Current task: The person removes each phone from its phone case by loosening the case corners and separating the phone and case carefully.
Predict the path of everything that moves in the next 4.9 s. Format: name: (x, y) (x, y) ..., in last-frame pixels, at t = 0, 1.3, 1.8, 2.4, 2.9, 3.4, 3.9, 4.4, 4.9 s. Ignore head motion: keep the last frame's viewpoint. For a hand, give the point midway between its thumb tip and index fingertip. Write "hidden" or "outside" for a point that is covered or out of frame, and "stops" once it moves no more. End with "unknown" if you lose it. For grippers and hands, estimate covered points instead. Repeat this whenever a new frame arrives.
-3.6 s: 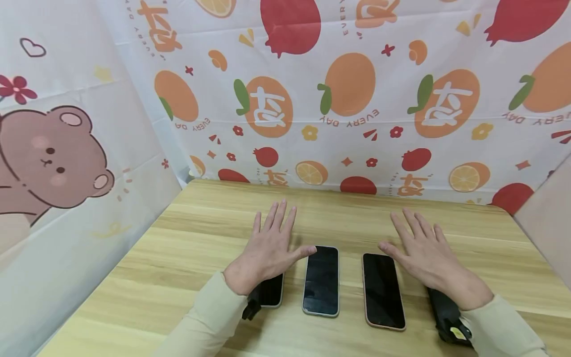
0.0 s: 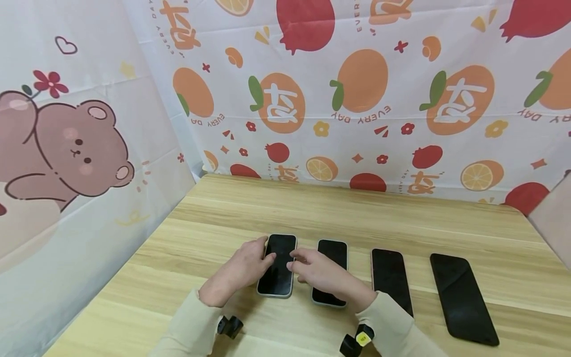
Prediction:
black-screen smartphone: (278, 265) (280, 253) (298, 245) (334, 244) (344, 245) (351, 252) (352, 250) (343, 239) (337, 231)
light blue phone case: (278, 266) (281, 254) (299, 246) (334, 245) (344, 246) (352, 252) (353, 251) (343, 240) (337, 232)
left hand: (256, 249) (263, 241) (276, 233) (311, 233) (320, 235) (329, 240) (330, 237) (320, 228) (312, 221)
right hand: (273, 260) (278, 255) (300, 236) (327, 225) (338, 223) (350, 225) (357, 222) (339, 229) (327, 257)

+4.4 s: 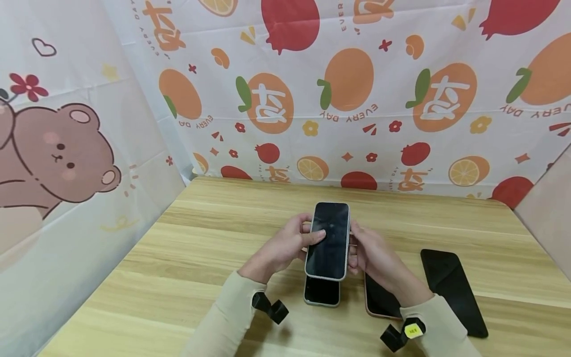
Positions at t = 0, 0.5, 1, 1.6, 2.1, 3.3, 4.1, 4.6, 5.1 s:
black-screen smartphone: (328, 240) (323, 232) (321, 234) (323, 232) (322, 231) (328, 235) (325, 229) (329, 224) (333, 217)
light blue phone case: (328, 241) (323, 233) (321, 234) (324, 235) (323, 236) (311, 238) (305, 232) (300, 232) (286, 237)
left hand: (310, 229) (303, 222) (303, 224) (305, 224) (303, 226) (305, 228) (295, 223) (281, 225) (263, 229)
right hand: (328, 229) (318, 257) (319, 260) (317, 257) (320, 249) (322, 247) (324, 240) (327, 234) (331, 226)

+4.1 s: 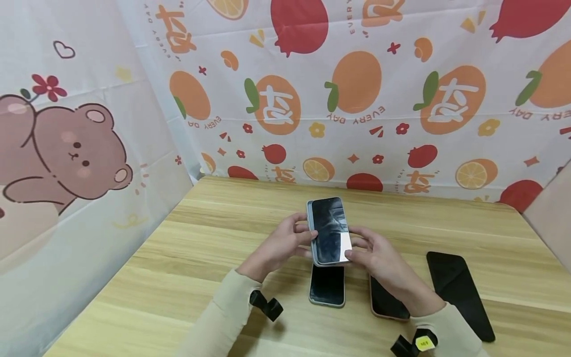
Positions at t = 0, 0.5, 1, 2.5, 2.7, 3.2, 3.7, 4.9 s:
black-screen smartphone: (331, 230) (334, 225) (338, 218) stops
light blue phone case: (312, 232) (304, 232) (291, 236) (276, 259) (274, 261) (281, 255) stops
left hand: (301, 224) (287, 225) (270, 229) (252, 252) (250, 253) (247, 252) (260, 242) (301, 247)
right hand: (330, 240) (333, 234) (337, 227) (331, 220) (331, 221) (331, 221) (335, 223) (330, 254)

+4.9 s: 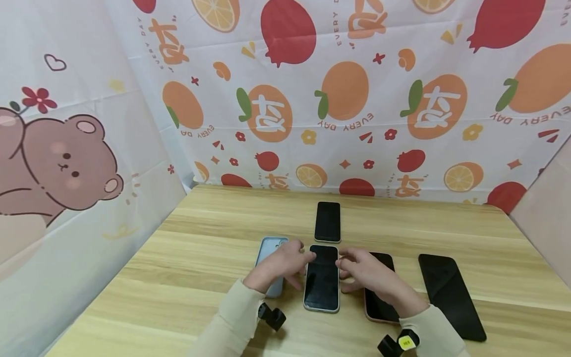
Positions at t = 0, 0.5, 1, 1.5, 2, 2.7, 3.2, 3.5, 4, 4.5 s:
black-screen smartphone: (322, 278) (323, 277) (324, 273) (324, 273) (324, 268) (330, 272) (330, 270) (329, 269) stops
light blue phone case: (322, 279) (323, 278) (324, 274) (324, 274) (324, 269) (330, 273) (330, 271) (329, 271) stops
left hand: (294, 252) (299, 258) (304, 256) (309, 256) (307, 248) (314, 249) stops
right hand: (324, 258) (324, 258) (325, 256) (324, 257) (328, 249) (333, 241) (332, 239) stops

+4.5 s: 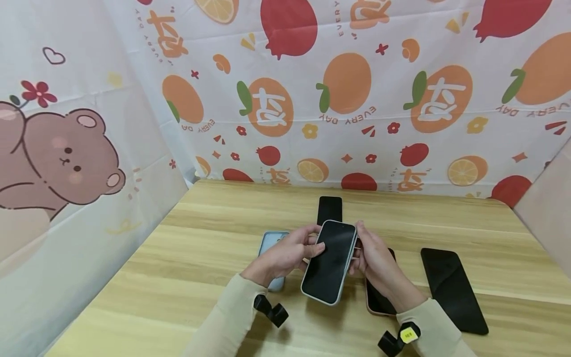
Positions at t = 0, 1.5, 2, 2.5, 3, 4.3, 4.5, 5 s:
black-screen smartphone: (329, 261) (329, 247) (328, 245) (326, 244) (327, 244) (335, 252) (337, 253) (343, 250)
light blue phone case: (330, 262) (329, 248) (328, 247) (327, 247) (328, 247) (319, 253) stops
left hand: (314, 240) (306, 232) (307, 231) (308, 231) (308, 232) (311, 239) (312, 241) (306, 237)
right hand: (337, 231) (325, 265) (325, 265) (325, 264) (324, 262) (324, 261) (326, 261) (337, 256)

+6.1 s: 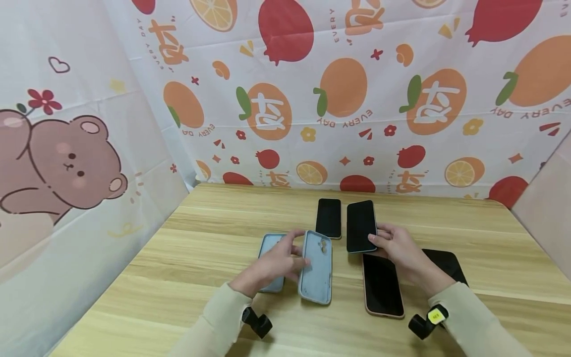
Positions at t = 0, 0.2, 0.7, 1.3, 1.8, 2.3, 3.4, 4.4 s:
left hand: (294, 246) (293, 248) (294, 251) (291, 250) (289, 245) (301, 242) (347, 265) (355, 267)
right hand: (355, 229) (352, 226) (351, 222) (354, 224) (355, 223) (361, 228) (373, 265) (370, 268)

